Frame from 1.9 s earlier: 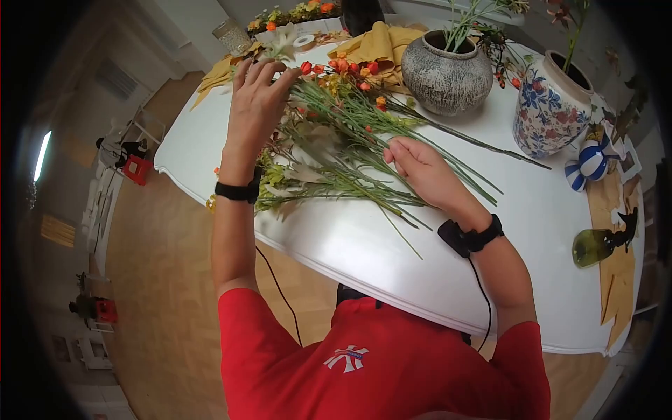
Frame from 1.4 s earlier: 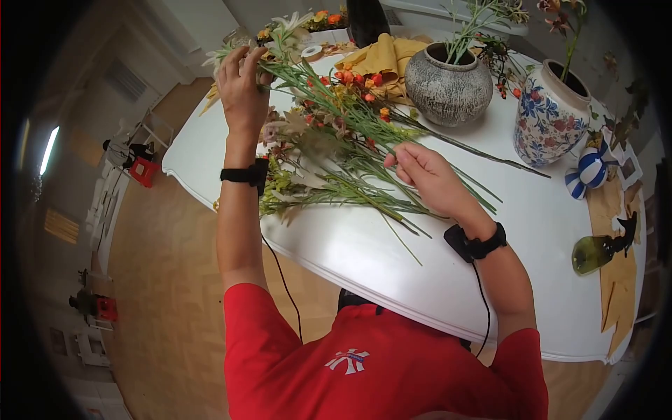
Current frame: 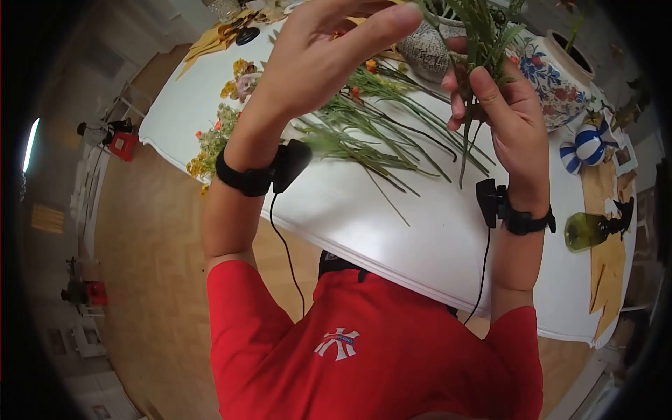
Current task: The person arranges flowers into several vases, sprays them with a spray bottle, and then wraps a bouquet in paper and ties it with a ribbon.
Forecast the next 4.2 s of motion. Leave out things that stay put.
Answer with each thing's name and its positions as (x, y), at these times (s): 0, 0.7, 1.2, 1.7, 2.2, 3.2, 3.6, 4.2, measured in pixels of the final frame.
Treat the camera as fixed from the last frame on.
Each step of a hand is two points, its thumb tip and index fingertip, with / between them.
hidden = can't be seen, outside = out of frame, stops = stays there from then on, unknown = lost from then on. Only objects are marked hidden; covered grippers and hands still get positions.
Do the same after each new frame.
white lily stem with green leaves: (478, 31) (438, 2) hidden outside outside outside outside outside
left hand: (418, 23)/(406, 4) outside/(415, 5) outside outside outside outside outside (353, 3)/outside
right hand: (478, 70)/(446, 44) (430, 108)/(433, 83) unknown

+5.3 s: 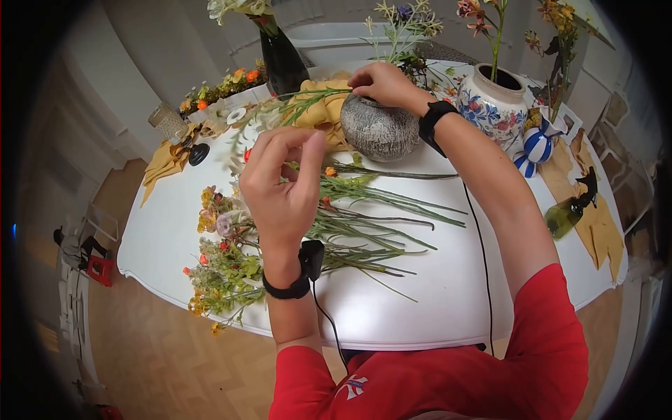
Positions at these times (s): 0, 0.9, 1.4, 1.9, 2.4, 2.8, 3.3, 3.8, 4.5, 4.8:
white lily stem with green leaves: (294, 105) (312, 58) (373, 42) (394, 32) (402, 35) (395, 38) (395, 38) (388, 36) (375, 34) (377, 34)
purple flower sprig with pale green leaves: (404, 29) (404, 29) (404, 29) (404, 29) (404, 29) (420, 47) (423, 49) (413, 29) (399, 9) (386, 1)
left hand: (316, 139)/(313, 138) (312, 138)/(307, 138) (373, 109)/(359, 106) (395, 54)/(378, 49) (396, 77)/(383, 66) (393, 82)/(381, 73) (393, 83)/(385, 76) (392, 90)/(381, 82) (372, 89)/(359, 84) (373, 87)/(361, 84)
right hand: (355, 90)/(351, 80) (363, 74)/(364, 66) (386, 89)/(394, 77) (392, 98)/(394, 91) (410, 93)/(405, 85) (408, 74)/(408, 66) (395, 59)/(394, 65) (393, 66)/(392, 52) (391, 57)/(393, 48) (392, 64)/(395, 52)

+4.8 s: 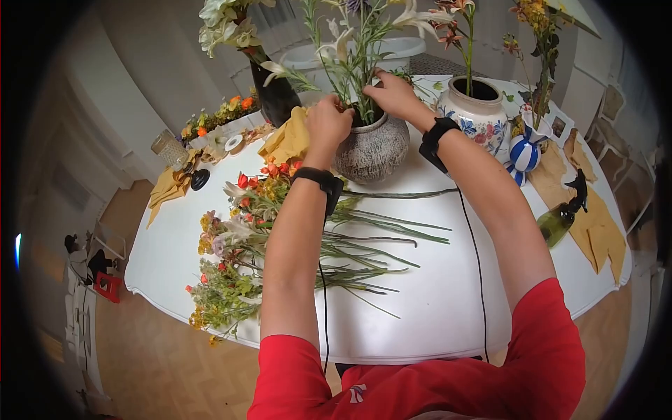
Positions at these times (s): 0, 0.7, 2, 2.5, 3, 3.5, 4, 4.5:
white lily stem with green leaves: (349, 61) (321, 59) (322, 70) (319, 70) (337, 76) stops
brown branch with orange-red blossoms: (346, 194) (346, 194) (346, 194) (346, 194) (346, 194) (346, 194) (335, 190) (330, 176)
purple flower sprig with pale green leaves: (362, 23) (323, 34) (320, 42) (317, 39) hidden hidden hidden hidden
left hand: (350, 113)/(338, 111) (336, 110)/(327, 102) (339, 110)/(327, 105) (337, 114)/(323, 105) (312, 120)/(302, 107) (322, 228)/(319, 217) (311, 285)/(314, 271) (342, 261)/(339, 241)
right hand: (365, 89)/(369, 75) (349, 108)/(352, 92) (367, 112)/(361, 103) (366, 113)/(362, 103) (376, 138)/(369, 122) (395, 216)/(390, 209) (401, 202)/(395, 193) (388, 195)/(387, 188)

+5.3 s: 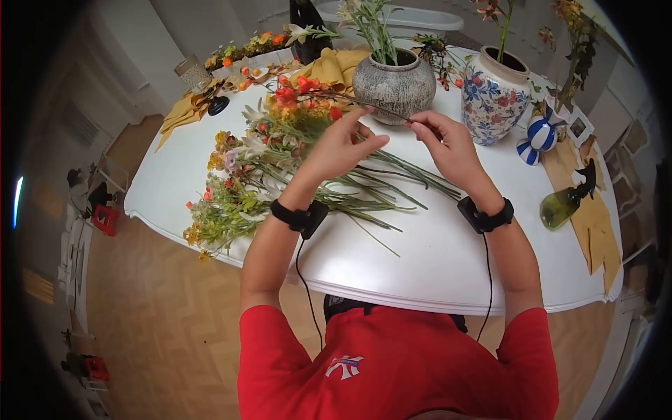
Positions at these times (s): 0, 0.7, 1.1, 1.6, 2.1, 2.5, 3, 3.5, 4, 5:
brown branch with orange-red blossoms: (341, 98) outside (523, 31) (531, 21) (526, 18) (526, 14) (504, 2) outside outside hidden
left hand: (379, 135)/(373, 113) (418, 11)/(428, 29) (307, 6)/outside (289, 54)/(313, 50) (303, 58)/(325, 57) (312, 59)/(331, 61) (326, 63)/(343, 67) (347, 71)/(358, 74) (351, 75)/(359, 78) (360, 85)/(359, 78)
right hand: (415, 127)/(412, 125) (451, 102)/(437, 99) outside unknown

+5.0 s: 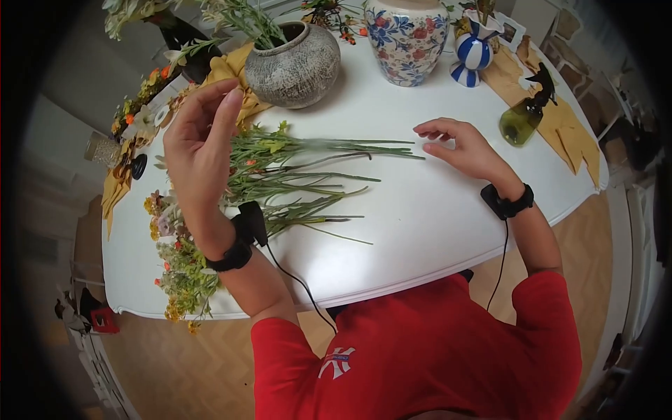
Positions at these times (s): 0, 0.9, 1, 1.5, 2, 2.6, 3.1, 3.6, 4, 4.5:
yellow flower stem with green leaves: (268, 144) (226, 137) (224, 131) (236, 104) (238, 83) (191, 99) (210, 96) outside outside outside
left hand: (234, 94)/(233, 85) (286, 128)/(278, 138) (275, 106)/(278, 132) (251, 115)/(240, 110) (172, 111)/(197, 102) (192, 88)/(232, 75) (235, 92)/(263, 106) (227, 89)/(248, 76) (259, 87)/(267, 79) (268, 89)/(270, 82)
right hand: (428, 147)/(419, 132) (349, 123)/(345, 128) (343, 123)/(338, 130) (374, 117)/(365, 123) (435, 122)/(422, 125) (392, 166)/(375, 158) (320, 193)/(322, 178) unknown

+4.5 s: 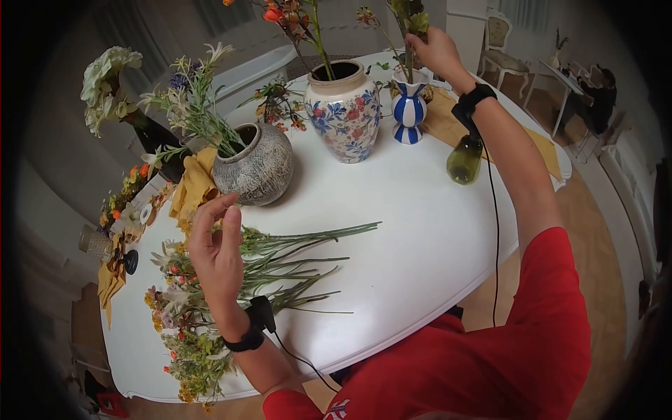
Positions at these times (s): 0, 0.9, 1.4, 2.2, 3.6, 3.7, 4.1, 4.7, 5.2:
green spray bottle with black trigger: (465, 159) (465, 159) (465, 159) (450, 171) (330, 196) (337, 195) (362, 181) (363, 136) (314, 59)
left hand: (233, 208)/(234, 199) (249, 214)/(247, 202) (246, 215)/(242, 203) (240, 216)/(232, 203) (226, 229)/(215, 214) (228, 229)/(217, 215) (230, 233)/(220, 219) (229, 237)/(219, 223) (232, 242)/(220, 224)
right hand: (406, 37)/(414, 38) (403, 75)/(408, 69) (476, 89)/(500, 59) (443, 145)/(437, 131) (287, 171)/(288, 157) (292, 167)/(289, 152) (321, 141)/(325, 128) (326, 91)/(333, 78) outside

